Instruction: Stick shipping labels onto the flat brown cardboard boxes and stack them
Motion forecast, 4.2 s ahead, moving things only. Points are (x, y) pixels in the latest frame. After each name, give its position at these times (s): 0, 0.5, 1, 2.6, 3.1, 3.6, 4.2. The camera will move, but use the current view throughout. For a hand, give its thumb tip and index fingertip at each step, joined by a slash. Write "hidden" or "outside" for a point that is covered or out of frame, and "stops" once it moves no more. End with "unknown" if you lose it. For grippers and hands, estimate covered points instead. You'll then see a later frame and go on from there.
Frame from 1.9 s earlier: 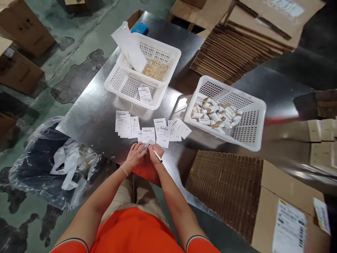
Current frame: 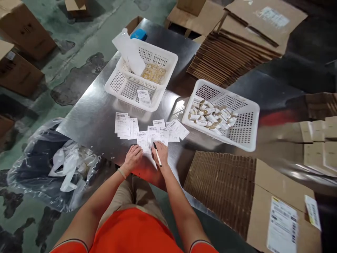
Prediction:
black and white pen: (157, 155) (155, 157) (151, 156) (153, 157) (173, 156) (170, 155) (177, 162)
white barcode slip: (143, 97) (143, 97) (143, 97) (143, 97) (145, 98) (147, 117) (149, 141)
left hand: (141, 153)/(144, 151) (137, 155)/(143, 152) (137, 155)/(143, 152) (137, 156)/(143, 153) (140, 91)/(140, 92) unknown
right hand: (152, 146)/(152, 143) (147, 149)/(146, 153) (144, 148)/(144, 156) (147, 149)/(147, 157) (168, 145)/(165, 153) (165, 144)/(162, 152) (171, 150)/(168, 157)

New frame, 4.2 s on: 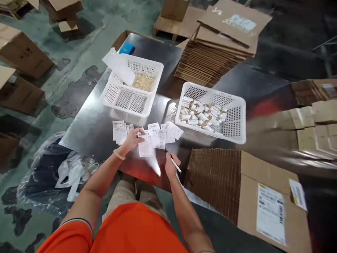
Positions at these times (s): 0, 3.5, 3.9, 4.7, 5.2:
black and white pen: (174, 162) hidden (158, 167) (151, 204) (134, 102)
bunch of white paper slips: (148, 134) (148, 134) (148, 134) (148, 134) (141, 137)
left hand: (142, 140)/(143, 136) (144, 157)/(146, 155) (145, 158)/(146, 155) (127, 146)/(129, 142) (124, 135)/(114, 126)

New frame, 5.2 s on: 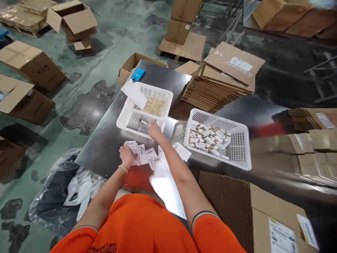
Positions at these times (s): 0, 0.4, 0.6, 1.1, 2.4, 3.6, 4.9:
bunch of white paper slips: (151, 156) (156, 156) (156, 156) (157, 157) (150, 159) (156, 172) (155, 170)
left hand: (134, 154)/(125, 144) (131, 152)/(130, 149) (132, 155)/(131, 152) (144, 161)/(137, 153) (149, 169)/(147, 156) (154, 171)/(152, 168) (155, 163)/(155, 162)
right hand: (150, 130)/(150, 125) (158, 167)/(166, 161) (156, 171)/(161, 167) unknown

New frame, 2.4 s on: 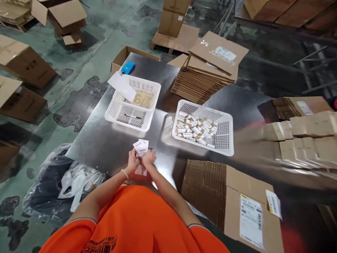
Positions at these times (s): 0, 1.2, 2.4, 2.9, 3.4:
bunch of white paper slips: (141, 150) (146, 162) (146, 161) (151, 160) (148, 155)
left hand: (139, 160)/(137, 148) (143, 160)/(141, 158) (145, 153)/(144, 152) (146, 160)/(148, 160) (148, 155)/(148, 153)
right hand: (143, 155)/(145, 152) (150, 159)/(155, 148) (148, 165)/(157, 148) (150, 161)/(155, 152) (160, 149)/(155, 151)

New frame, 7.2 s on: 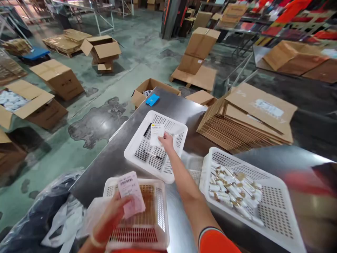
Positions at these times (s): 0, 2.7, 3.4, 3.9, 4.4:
bunch of white paper slips: (131, 194) hidden outside (124, 223) hidden
shipping label with yellow mark: (157, 135) hidden hidden (172, 219) (159, 134)
right hand: (157, 135)/(160, 134) outside outside (162, 182)/(164, 186) (159, 137)/(161, 135)

